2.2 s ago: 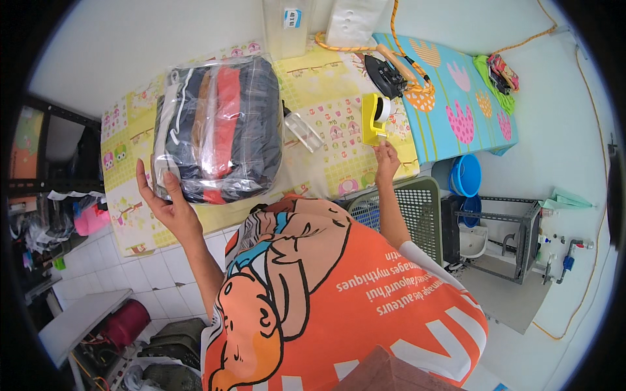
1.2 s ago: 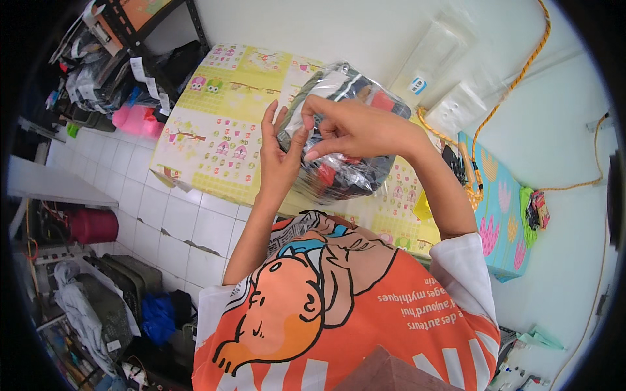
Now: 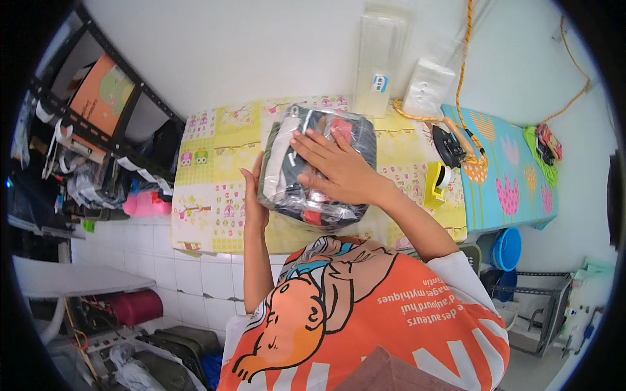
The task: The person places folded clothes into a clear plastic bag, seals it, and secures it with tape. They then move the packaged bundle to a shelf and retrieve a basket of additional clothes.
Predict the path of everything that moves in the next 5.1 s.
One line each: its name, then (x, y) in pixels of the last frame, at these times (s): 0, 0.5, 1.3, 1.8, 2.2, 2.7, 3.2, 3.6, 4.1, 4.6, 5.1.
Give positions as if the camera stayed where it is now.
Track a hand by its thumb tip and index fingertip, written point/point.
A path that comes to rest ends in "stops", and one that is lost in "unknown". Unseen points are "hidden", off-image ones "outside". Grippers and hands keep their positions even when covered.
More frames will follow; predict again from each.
folded clothes in clear plastic bag: (318, 166) (318, 166) (317, 171) (315, 173) (269, 171) (269, 176) (382, 178) (343, 181) (334, 197) (319, 168) (319, 154)
left hand: (243, 171)/(264, 159) (275, 175)/(278, 163) (268, 167)/(272, 159) (265, 164)/(271, 156) (245, 166)/(252, 160) (238, 175)/(245, 169) (306, 134)/(312, 119) (304, 148)/(306, 142) (298, 220)/(294, 211) (302, 202)/(285, 191) (309, 179)/(278, 177)
right hand: (303, 176)/(297, 140) (299, 226)/(290, 180) (310, 236)/(299, 192) (370, 180)/(376, 156) (357, 152)/(348, 125) (302, 178)/(303, 152) (400, 179)/(391, 180) (376, 186)/(368, 185) (388, 197)/(377, 197) (375, 174)/(370, 177) (358, 154)/(369, 169)

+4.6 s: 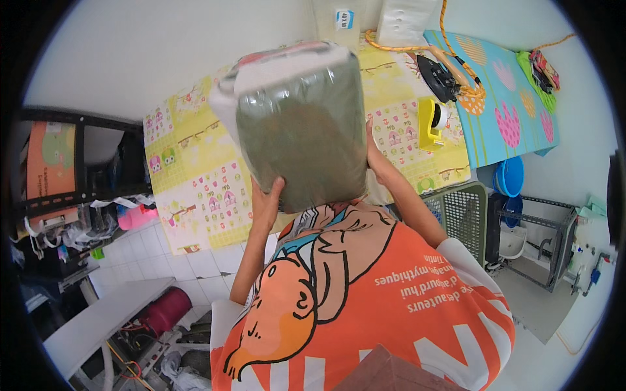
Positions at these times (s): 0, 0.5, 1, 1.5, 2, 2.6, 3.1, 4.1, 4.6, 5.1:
folded clothes in clear plastic bag: (295, 127) (290, 113) (288, 111) (282, 115) (204, 153) (242, 135) stops
left hand: (284, 179)/(263, 167) (283, 155)/(251, 156) (295, 116)/(270, 91) (271, 137)/(244, 117) (160, 194)/(176, 178) (224, 184)/(231, 175) (232, 124)/(212, 108) unknown
right hand: (359, 126)/(354, 127) (334, 110)/(351, 119) (301, 125)/(296, 98) (331, 106)/(319, 120) (273, 132)/(274, 143) (282, 124)/(294, 128) (292, 165)/(300, 147) (435, 185)/(441, 181) (430, 193)/(432, 191) (433, 202)/(435, 198)

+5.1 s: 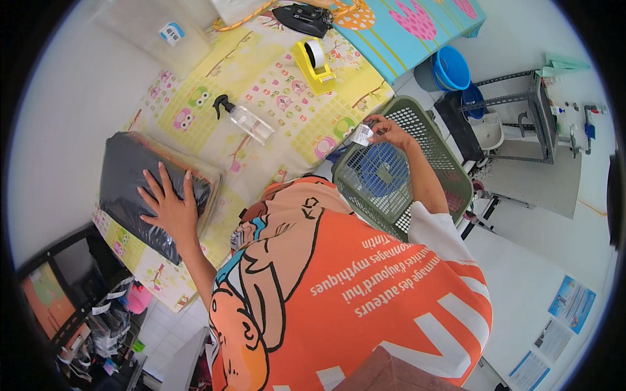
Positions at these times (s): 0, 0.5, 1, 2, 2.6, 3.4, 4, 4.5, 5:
folded clothes in clear plastic bag: (156, 194) (156, 194) (156, 194) (156, 194) (156, 194) (156, 194) (156, 194) (161, 190) (179, 194)
white paper label: (363, 135) (373, 149) (271, 164) (227, 220) (215, 212) (210, 210) (218, 210) (218, 206) (245, 217)
right hand: (369, 142)/(369, 137) (387, 143)/(379, 132) (286, 161)/(279, 156) (210, 216)/(211, 217) (200, 222)/(192, 232) (195, 222)/(184, 219) (199, 140)/(209, 142) (180, 135)/(185, 149) (200, 143)/(200, 151)

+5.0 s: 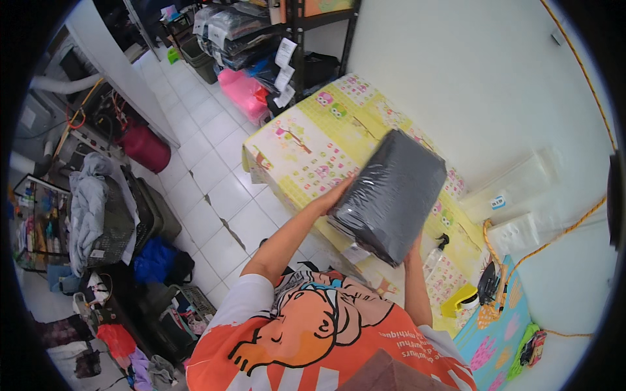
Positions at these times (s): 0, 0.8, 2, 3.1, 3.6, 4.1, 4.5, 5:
white paper label: (355, 252) hidden hidden hidden hidden (347, 265) stops
black fabric pouch: (319, 70) (319, 70) (277, 70) (252, 145) (302, 168) (299, 179) (296, 171) (284, 154)
small brown sachet: hidden hidden (250, 79) (236, 116) (252, 137) (292, 173) (297, 177) hidden
left hand: (353, 174)/(354, 176) (224, 193)/(229, 197) (252, 81)/(256, 81) (226, 124)/(228, 120) (242, 144)/(244, 140) (288, 179)/(293, 169) (292, 183)/(302, 177) (259, 167)/(264, 165)
right hand: (421, 219)/(408, 212) (254, 146)/(279, 137) (273, 64)/(278, 69) (252, 155)/(260, 160) (286, 183)/(297, 182) (267, 191)/(282, 191) (263, 186)/(281, 186) (224, 158)/(234, 161)

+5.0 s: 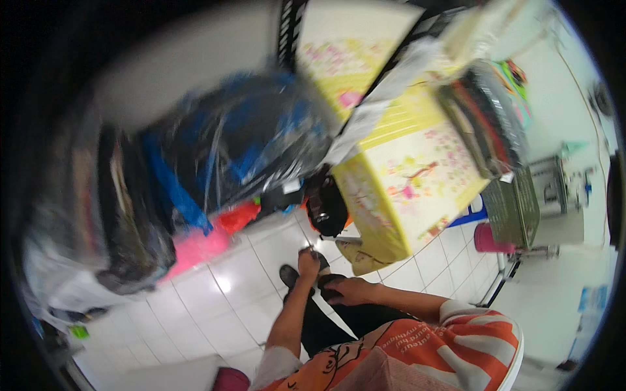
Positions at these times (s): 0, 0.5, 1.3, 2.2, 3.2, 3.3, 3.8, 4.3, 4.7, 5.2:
folded clothes in clear plastic bag: (483, 119) (483, 119) (471, 122) (451, 199) (242, 207) (234, 196) (215, 183) (199, 167) (194, 171) (194, 171)
left hand: (316, 253)/(312, 246) (364, 237)/(361, 228) (439, 115)/(429, 130) (409, 177)/(395, 181) (144, 205)/(186, 190) (134, 180)/(167, 170) (155, 160)/(149, 155) (207, 169)/(183, 135) (260, 286)/(243, 265) (262, 312)/(259, 302)
right hand: (330, 303)/(327, 288) (517, 170)/(511, 168) (488, 106)/(472, 109) unknown

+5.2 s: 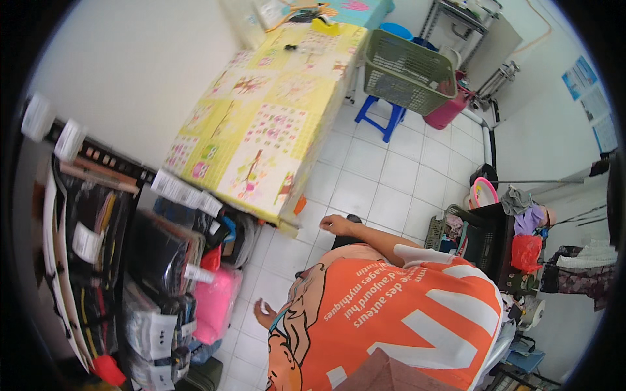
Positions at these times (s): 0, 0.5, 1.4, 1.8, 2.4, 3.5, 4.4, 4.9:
empty green laundry basket: (409, 71) (409, 71) (404, 71) (409, 74) (311, 45) (283, 385) outside outside
left hand: (264, 304)/(258, 299) (341, 160)/(339, 155) (358, 92)/(355, 89) (383, 104)/(377, 103) (382, 117)/(362, 118) outside outside (316, 378)/(319, 379)
right hand: (320, 228)/(320, 226) (411, 165)/(408, 169) (428, 98)/(418, 109) (428, 106)/(422, 110) (396, 59)/(382, 55) (278, 286)/(264, 284) (215, 383)/(214, 380) outside/(183, 388)

